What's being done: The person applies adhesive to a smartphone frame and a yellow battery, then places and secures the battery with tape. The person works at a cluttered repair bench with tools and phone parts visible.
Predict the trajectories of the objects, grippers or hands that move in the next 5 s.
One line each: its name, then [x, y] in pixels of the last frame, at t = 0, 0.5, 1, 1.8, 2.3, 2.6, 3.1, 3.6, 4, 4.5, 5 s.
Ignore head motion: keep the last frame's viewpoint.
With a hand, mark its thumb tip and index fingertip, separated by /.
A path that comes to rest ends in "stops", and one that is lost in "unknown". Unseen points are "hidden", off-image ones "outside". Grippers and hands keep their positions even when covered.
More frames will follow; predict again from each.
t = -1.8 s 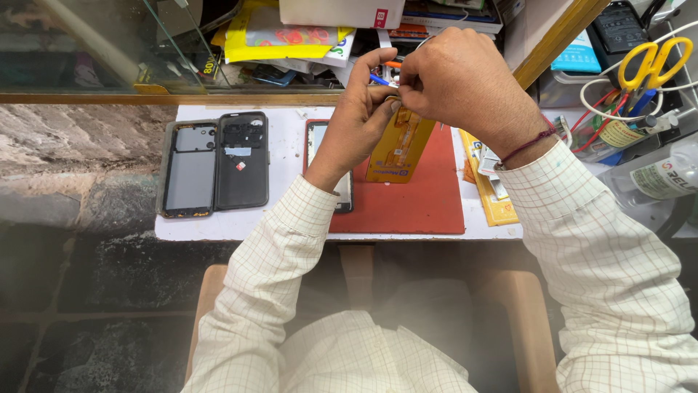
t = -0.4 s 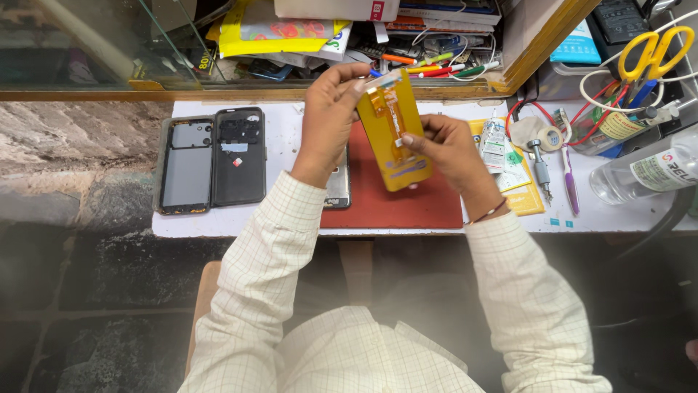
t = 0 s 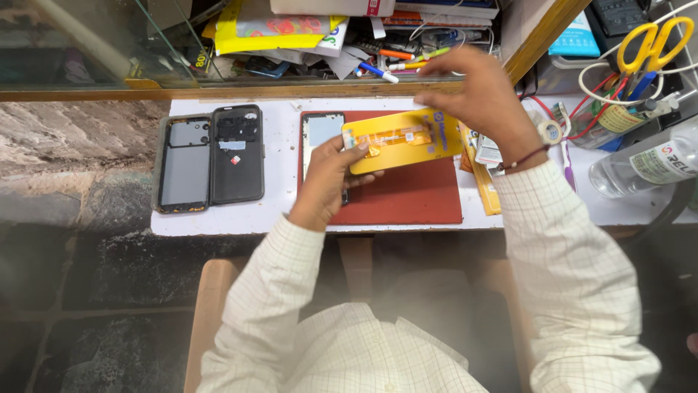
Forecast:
yellow-backed phone display panel: [401, 140] [403, 161] [392, 175] stops
left hand: [365, 143]/[371, 140] [392, 191]/[387, 178] [392, 214]/[385, 188] [393, 224]/[384, 190] [399, 224]/[384, 193] [399, 223]/[383, 193] [398, 224]/[383, 194] [400, 224]/[384, 195] [401, 225]/[385, 195] [363, 238]/[351, 243] [337, 260]/[365, 225]
right hand: [425, 100]/[432, 76] [413, 157]/[414, 138] [398, 163]/[396, 145] [401, 206]/[393, 181] [399, 164]/[384, 142] [416, 210]/[398, 189] [416, 211]/[399, 191] [398, 168]/[382, 148] [414, 178]/[404, 150] [453, 168]/[458, 168] [382, 312]/[371, 239]

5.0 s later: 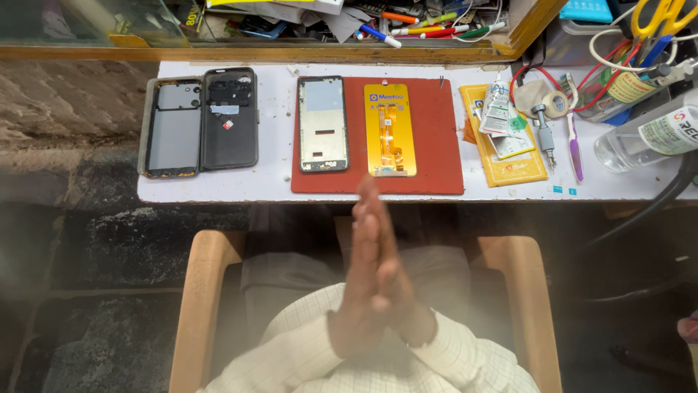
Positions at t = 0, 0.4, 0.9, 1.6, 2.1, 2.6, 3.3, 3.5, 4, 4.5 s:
yellow-backed phone display panel: [389, 130] [389, 130] [389, 130] [389, 130] [389, 130] [411, 117] [427, 72] [467, 64] [473, 81] [480, 72]
white adhesive tube: [495, 107] [495, 107] [497, 82] [424, 135] [473, 135] [475, 135] [477, 136] [481, 136] [500, 85] [474, 77]
left hand: [336, 221]/[364, 182] [181, 187]/[190, 199] [323, 176]/[322, 161] [428, 119]/[435, 87] [381, 73]/[380, 71] [387, 76]/[383, 72] [391, 15]/[383, 24] [407, 49]/[401, 34] [414, 61]/[410, 57] [418, 68]/[417, 62]
right hand: [383, 267]/[371, 196] [424, 184]/[449, 146] [515, 126]/[502, 112] [452, 163]/[442, 134] [486, 148]/[486, 131] [488, 149]/[487, 133] [489, 150]/[489, 134] [490, 146]/[498, 130] [500, 105]/[525, 81] [476, 91]/[494, 67]

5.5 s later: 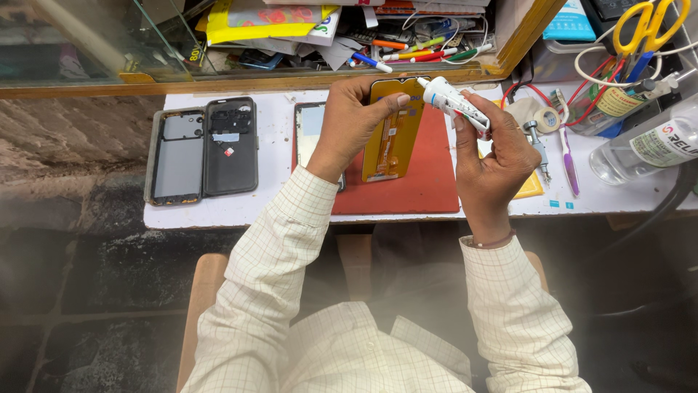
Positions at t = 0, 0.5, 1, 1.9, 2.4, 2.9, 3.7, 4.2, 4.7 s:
yellow-backed phone display panel: [393, 130] [394, 130] [396, 127] [382, 136] [354, 169] [352, 168] [366, 159] [375, 151] [388, 143]
white adhesive tube: [454, 104] [453, 103] [457, 102] [434, 139] [387, 153] [386, 151] [395, 148] [403, 148] [420, 148]
left hand: [404, 97]/[404, 95] [404, 99]/[402, 94] [402, 98]/[402, 92] [360, 130]/[353, 115] [362, 151]/[358, 133] [362, 151]/[358, 133] [361, 150]/[358, 132] [359, 148]/[354, 130] [357, 148]/[352, 129]
right hand: [458, 112]/[471, 95] [459, 113]/[471, 98] [463, 111]/[475, 96] [442, 155]/[456, 136] [395, 166]/[404, 145] [393, 163]/[402, 141] [401, 160]/[410, 140] [410, 158]/[418, 141] [425, 159]/[435, 142]

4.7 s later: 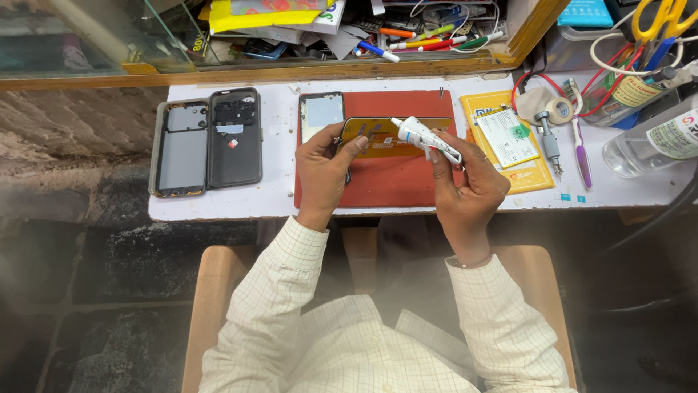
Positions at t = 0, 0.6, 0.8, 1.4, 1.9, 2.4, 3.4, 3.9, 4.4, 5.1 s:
yellow-backed phone display panel: [394, 138] [395, 138] [394, 137] [391, 138] [390, 136] [389, 136] [409, 126] [403, 135] stops
white adhesive tube: [426, 140] [448, 140] [452, 140] [467, 139] [478, 139] [482, 141] [418, 128] [483, 114] [438, 119] [438, 116]
left hand: [362, 140]/[357, 121] [361, 141]/[356, 122] [360, 141]/[354, 122] [359, 141]/[352, 124] [357, 141]/[351, 124] [356, 140]/[350, 126] [394, 96]/[391, 72] [411, 100]/[411, 92] [406, 107]/[414, 92] [408, 106]/[413, 92]
right hand: [432, 151]/[442, 133] [451, 151]/[462, 135] [456, 152]/[469, 135] [472, 151]/[484, 137] [480, 150]/[493, 136] [482, 152]/[496, 138] [435, 133]/[433, 116] [493, 128]/[508, 109] [443, 129]/[456, 108] [445, 126]/[456, 106]

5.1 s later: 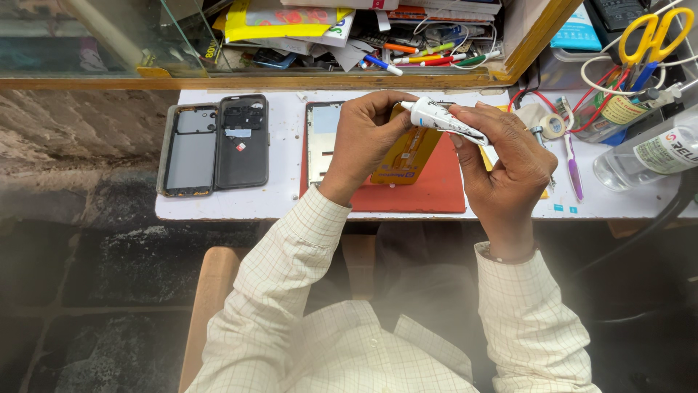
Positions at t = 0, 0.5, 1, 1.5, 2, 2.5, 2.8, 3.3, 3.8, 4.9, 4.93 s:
white adhesive tube: [443, 120] [451, 120] [439, 122] [463, 121] [459, 122] [467, 122] [473, 122] [481, 121] [487, 122] [509, 150] [503, 151]
left hand: [413, 113]/[418, 101] [416, 113]/[418, 102] [410, 112]/[419, 97] [417, 112]/[420, 102] [418, 112]/[421, 103] [418, 112]/[422, 104] [418, 113]/[421, 105] [415, 111]/[417, 103] [413, 112]/[415, 104] [375, 113]/[376, 94] [369, 118]/[369, 99]
right hand: [449, 130]/[460, 112] [455, 131]/[466, 111] [446, 130]/[457, 113] [466, 128]/[477, 111] [463, 131]/[475, 115] [469, 131]/[483, 117] [475, 130]/[488, 118] [487, 128]/[500, 118] [494, 130]/[506, 119] [513, 161]/[532, 145] [507, 162]/[525, 147]

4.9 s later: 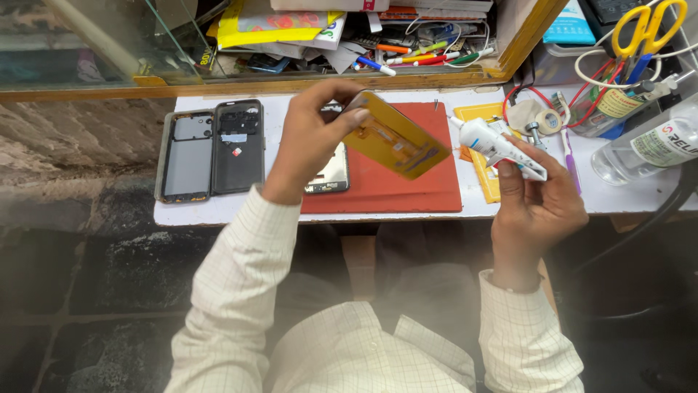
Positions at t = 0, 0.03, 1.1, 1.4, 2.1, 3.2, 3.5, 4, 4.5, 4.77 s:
yellow-backed phone display panel: [395, 134] [394, 134] [380, 160] [381, 160] [381, 159] stops
white adhesive tube: [498, 147] [492, 149] [369, 158] [376, 158] [397, 158] [445, 155] [458, 155] [471, 155] stops
left hand: [366, 114]/[366, 95] [361, 120]/[360, 101] [347, 160]/[342, 143] stops
right hand: [503, 158]/[521, 142] [496, 160]/[514, 144] [381, 168]/[380, 149] [386, 165]/[386, 148] [404, 168]/[408, 149] [451, 163]/[458, 147] [462, 163]/[469, 147] [476, 164]/[484, 149] [478, 165]/[487, 150] [481, 167]/[490, 154]

